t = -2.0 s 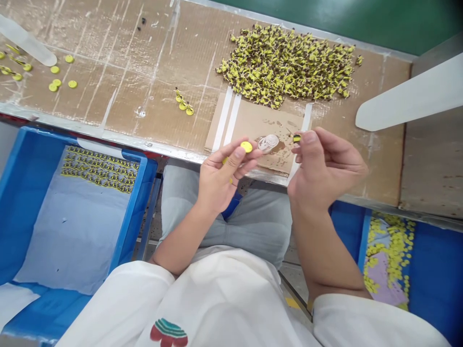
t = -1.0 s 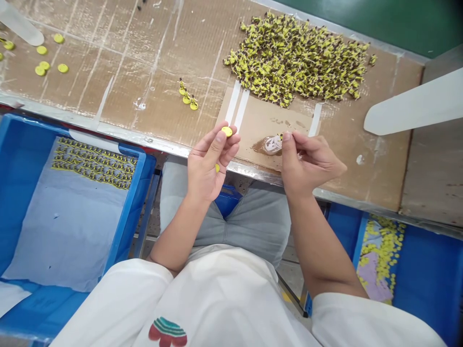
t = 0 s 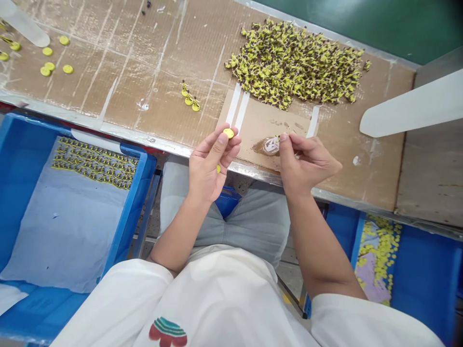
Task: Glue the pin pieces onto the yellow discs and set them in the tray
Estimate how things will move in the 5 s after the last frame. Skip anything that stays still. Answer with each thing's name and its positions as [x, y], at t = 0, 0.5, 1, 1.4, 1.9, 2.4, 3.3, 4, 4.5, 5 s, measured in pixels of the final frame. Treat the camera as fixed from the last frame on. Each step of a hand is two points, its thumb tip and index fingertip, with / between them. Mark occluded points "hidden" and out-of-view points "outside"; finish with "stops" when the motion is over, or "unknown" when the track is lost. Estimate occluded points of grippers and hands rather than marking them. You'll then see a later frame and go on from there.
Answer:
yellow disc: [229, 133] [230, 133] [260, 147] [276, 157] [277, 160] stops
yellow and brown pin piece: [279, 138] [279, 138] [340, 135] [327, 152] [292, 159] [289, 160] [283, 159] [280, 161] [281, 161] [277, 159]
yellow disc: [218, 169] [220, 169] [239, 161] [250, 168] [250, 172] [249, 173] [248, 171] [248, 172] [248, 173] [244, 176]
left hand: [224, 134]/[222, 122] [226, 135]/[223, 122] [260, 151]/[257, 140] [275, 160]/[275, 148] [277, 163]/[280, 150] [277, 163]/[280, 151] [277, 161]/[277, 151] stops
right hand: [285, 137]/[289, 136] [289, 136]/[293, 134] [348, 128]/[325, 136] [340, 148]/[351, 145] [300, 157]/[319, 151] [296, 160]/[313, 152] [287, 162]/[303, 152] [282, 167]/[302, 156] [284, 167]/[302, 156] [279, 167]/[295, 156]

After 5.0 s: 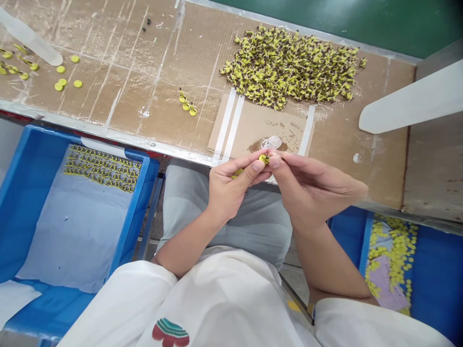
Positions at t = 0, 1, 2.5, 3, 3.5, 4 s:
yellow disc: [263, 159] [271, 157] [251, 154] [209, 143] [171, 135] [149, 116]
yellow and brown pin piece: [267, 158] [276, 156] [255, 155] [213, 144] [174, 134] [153, 115]
yellow disc: [236, 174] [243, 177] hidden hidden hidden [129, 149]
left hand: [264, 161]/[265, 151] [273, 160]/[270, 148] [250, 163]/[246, 146] [209, 154]/[205, 136] [170, 142]/[169, 128] [128, 124]/[142, 116]
right hand: [270, 166]/[283, 154] [283, 156]/[296, 151] [261, 155]/[271, 155] [218, 145]/[230, 144] [175, 133]/[190, 133] [153, 110]/[167, 107]

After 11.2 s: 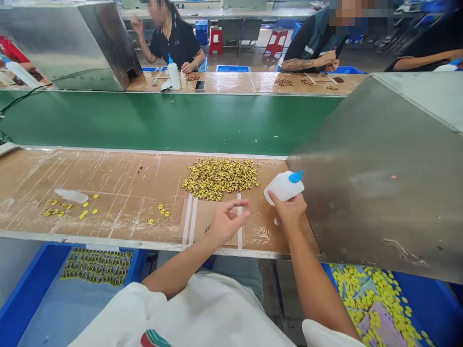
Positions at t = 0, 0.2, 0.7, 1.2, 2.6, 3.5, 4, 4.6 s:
white glue bottle with blue nozzle: [284, 188] [280, 212] [275, 246] [270, 248] [259, 237] [265, 226] [297, 189] [297, 191]
left hand: [249, 214]/[248, 205] [276, 236]/[267, 199] [289, 269]/[268, 237] [273, 257]/[263, 238] [244, 243]/[245, 238] [274, 244]/[257, 223] unknown
right hand: [270, 193]/[285, 188] [268, 226]/[274, 211] [290, 263]/[274, 225] [288, 257]/[276, 231] [267, 234]/[266, 225] [284, 227]/[274, 217] [299, 199]/[299, 199] [286, 246]/[288, 239]

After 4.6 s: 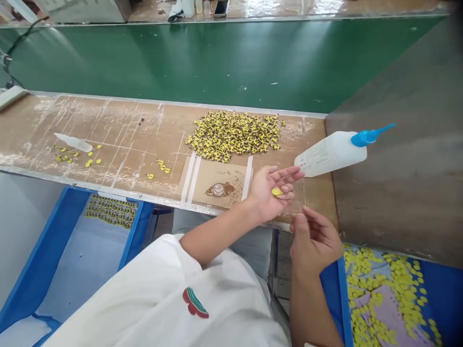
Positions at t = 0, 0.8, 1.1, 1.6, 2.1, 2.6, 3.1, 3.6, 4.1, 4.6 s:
yellow disc: [275, 191] [206, 229] hidden hidden hidden hidden hidden hidden hidden hidden
yellow disc: [278, 192] [230, 217] [209, 215] [187, 199] [186, 184] [187, 173] stops
yellow and brown pin piece: hidden hidden hidden hidden hidden [262, 154] [261, 162] [255, 164] [255, 166] [253, 168]
left hand: [287, 161]/[305, 168] [218, 218]/[229, 207] [207, 220]/[218, 210] [190, 203]/[190, 192] [184, 186]/[184, 180] [186, 173]/[184, 167] stops
right hand: [298, 214]/[304, 207] [230, 219]/[236, 208] [208, 218]/[226, 196] [249, 171]/[256, 164] [260, 158]/[264, 156] [261, 157]/[264, 153] [262, 157]/[263, 158] [252, 165]/[257, 161] [252, 168]/[258, 160] [250, 169]/[256, 165]

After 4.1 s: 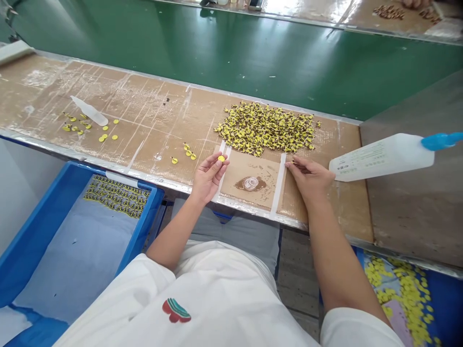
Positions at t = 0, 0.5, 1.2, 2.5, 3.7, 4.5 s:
yellow disc: [221, 158] [222, 158] [224, 159] [223, 159] [248, 186] [249, 186]
yellow and brown pin piece: [291, 163] [294, 163] [257, 179] [263, 178] [256, 184] [255, 185]
left hand: [221, 162]/[220, 154] [221, 161]/[222, 154] [222, 160]/[224, 154] [223, 162]/[222, 156] [248, 187]/[249, 180] [249, 187]/[250, 180]
right hand: [288, 164]/[293, 157] [292, 163]/[296, 161] [259, 182]/[263, 178] [266, 181]/[270, 176] [260, 185]/[267, 182] [259, 185]/[266, 182]

